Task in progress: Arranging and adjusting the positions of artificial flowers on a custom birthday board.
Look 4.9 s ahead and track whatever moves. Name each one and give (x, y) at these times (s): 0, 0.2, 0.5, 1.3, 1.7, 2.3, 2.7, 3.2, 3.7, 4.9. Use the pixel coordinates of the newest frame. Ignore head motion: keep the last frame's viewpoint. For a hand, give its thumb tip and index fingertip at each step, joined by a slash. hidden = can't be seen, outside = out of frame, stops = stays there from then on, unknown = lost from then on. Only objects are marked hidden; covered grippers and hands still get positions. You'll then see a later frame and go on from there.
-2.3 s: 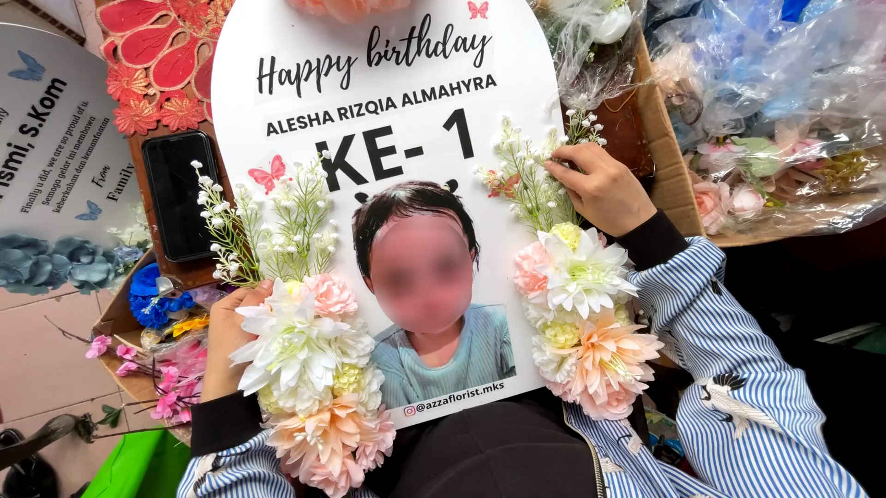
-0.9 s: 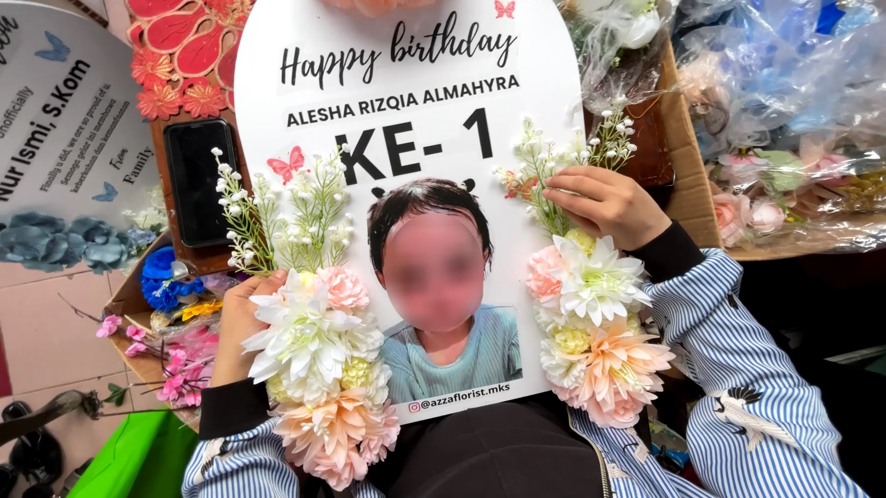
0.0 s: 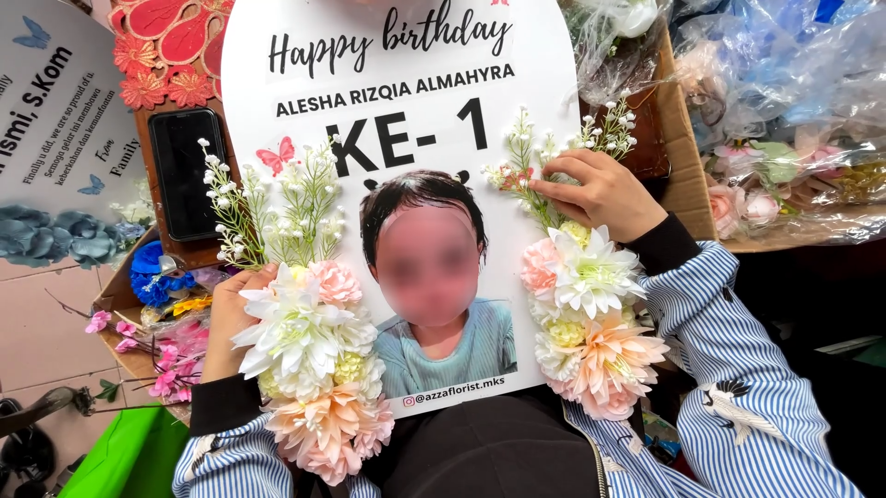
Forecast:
baby's breath sprig: (547, 163) (547, 163) (548, 164) (549, 163) (545, 161) (546, 157) (552, 166) (560, 169) (571, 153) (577, 159)
left hand: (273, 265)/(268, 290) (274, 265)/(269, 291) (273, 264)/(269, 287) (273, 267)/(268, 291) (262, 257)/(267, 285) (274, 272)/(270, 293) (272, 270)/(274, 290) (225, 267)/(193, 265) (556, 224)/(586, 195) (557, 190)/(582, 165)
right hand: (547, 191)/(535, 184) (542, 193)/(532, 183) (539, 197)/(525, 189) (539, 196)/(526, 187) (542, 196)/(517, 193) (535, 195)/(523, 181) (615, 123)/(611, 114) (631, 134)/(621, 128) (587, 160)/(606, 128) (588, 155)/(607, 133)

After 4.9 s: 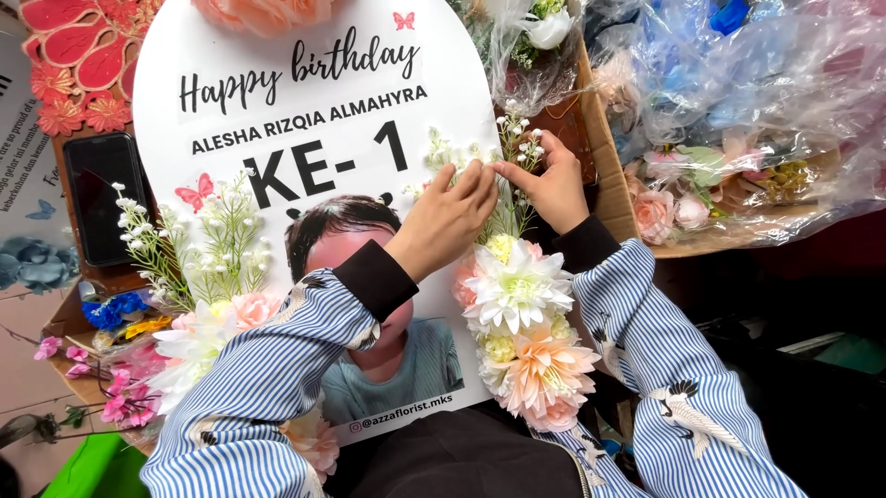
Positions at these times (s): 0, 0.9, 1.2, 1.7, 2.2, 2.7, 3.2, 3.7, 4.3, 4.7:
pale pink rose head: (653, 214) (653, 214) (653, 214) (677, 202) (702, 188) (731, 173) (808, 248) (530, 291) (448, 276) (418, 324)
baby's breath sprig: (487, 173) (486, 170) (496, 168) (510, 186) (482, 193) stops
clear plastic bag of flowers: (738, 113) (738, 113) (738, 113) (738, 113) (747, 157) (748, 149) (686, 297) stops
left hand: (472, 204)/(494, 179) (479, 204)/(483, 177) (498, 207)/(514, 169) (485, 209)/(493, 180) (441, 211)/(445, 196) (257, 245)/(256, 222) (282, 273)/(248, 221) (528, 300)/(526, 261) (444, 269)/(456, 255) (413, 317)/(422, 307)
right hand: (499, 168)/(517, 145) (498, 176)/(514, 148) (518, 155)/(520, 138) (607, 187)/(594, 158) (641, 209)/(664, 196) (742, 186)/(763, 149) (852, 268)/outside (547, 280)/(542, 243) (527, 270)/(536, 239) (503, 325)/(511, 325)

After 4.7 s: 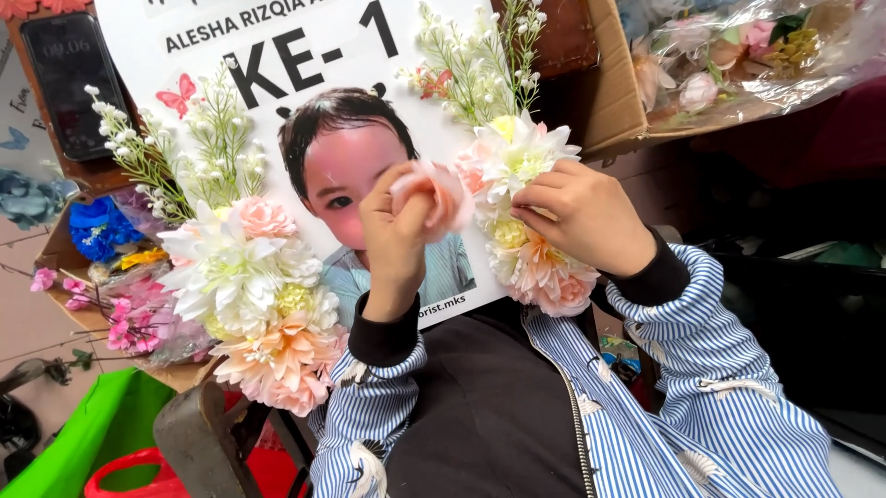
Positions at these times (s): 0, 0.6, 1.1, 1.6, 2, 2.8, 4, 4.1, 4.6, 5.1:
pale pink rose head: (432, 198) (494, 290) (479, 281) (475, 294) (457, 295) (478, 285) (496, 257) (497, 262) (494, 260) (486, 259)
small white flower head: (508, 276) (508, 276) (508, 276) (508, 276) (485, 265) (384, 158) stops
left hand: (426, 197)/(435, 182) (508, 278)/(486, 258) (484, 264)/(492, 261) (494, 280)/(489, 268) (468, 273)/(477, 265) (471, 293)/(498, 269) (489, 253)/(502, 241) (493, 255)/(499, 245) (495, 263)/(493, 248) (482, 254)/(475, 250)
right hand: (516, 208)/(525, 205) (569, 131)/(570, 130) (579, 226)/(572, 224) (576, 202)/(582, 208) (570, 203)/(583, 210) (560, 187)/(553, 186) (551, 194)/(536, 168) stops

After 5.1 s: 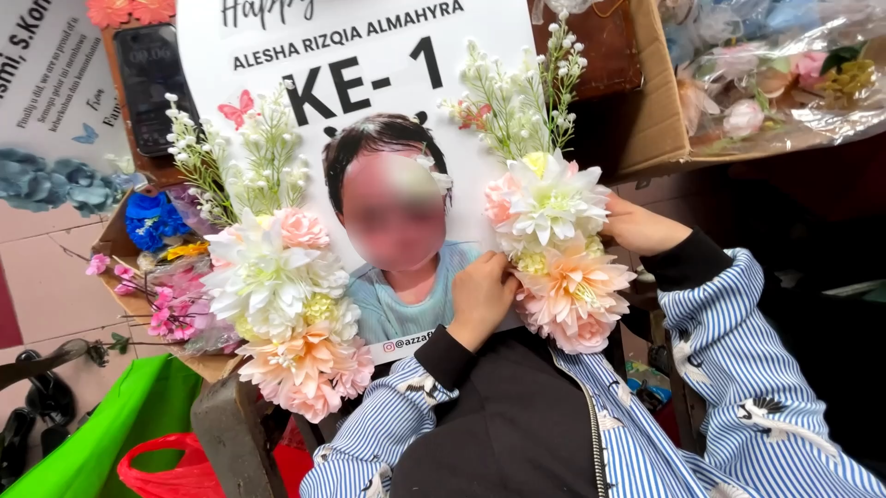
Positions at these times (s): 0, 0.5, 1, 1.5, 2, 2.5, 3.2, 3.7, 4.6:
pale pink rose head: (516, 284) (521, 288) (527, 299) (522, 298) (519, 292) (525, 297) stops
left hand: (513, 278)/(506, 274) (490, 279)/(489, 262) (524, 295)/(531, 283) (507, 296)/(517, 289) (511, 290)/(517, 286) (525, 284)/(523, 285) (458, 237)/(411, 201) (451, 210)/(411, 177) (458, 212)/(411, 173)
right hand: (587, 221)/(577, 192) (618, 209)/(592, 185) (592, 214)/(578, 199) (588, 205)/(581, 205) (598, 231)/(586, 214) (601, 231)/(582, 218) (606, 216)/(599, 190) (589, 236)/(581, 200) (622, 279)/(605, 211)

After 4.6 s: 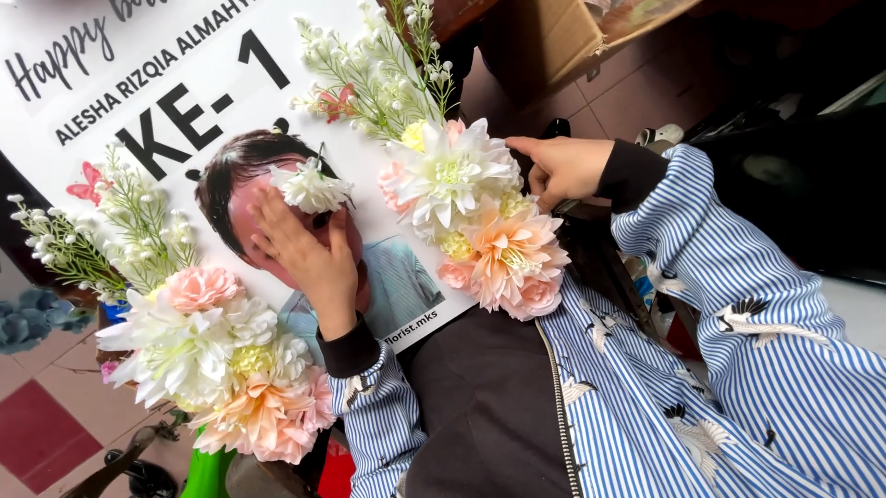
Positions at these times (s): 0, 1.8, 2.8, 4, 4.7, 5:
small white flower head: (310, 187) (321, 207) hidden hidden hidden hidden
left hand: (346, 207)/(272, 188) (293, 218)/(283, 208) (319, 219)/(322, 201) (339, 206)/(337, 189) (342, 210)/(340, 193) (339, 201)/(347, 191)

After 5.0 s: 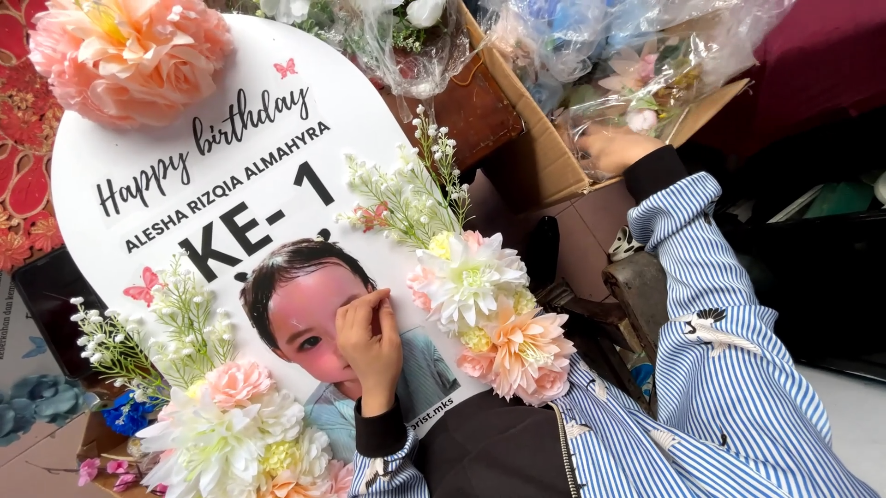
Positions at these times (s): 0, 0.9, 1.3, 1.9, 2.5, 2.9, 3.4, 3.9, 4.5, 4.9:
right hand: (583, 164)/(583, 153) (611, 130)/(619, 105) (604, 114)/(617, 96) (588, 149)/(583, 119) (558, 144)/(556, 115) (616, 129)/(607, 92) (591, 85)/(590, 80) (576, 147)/(569, 145) (577, 112)/(589, 113) (574, 103)/(586, 100)

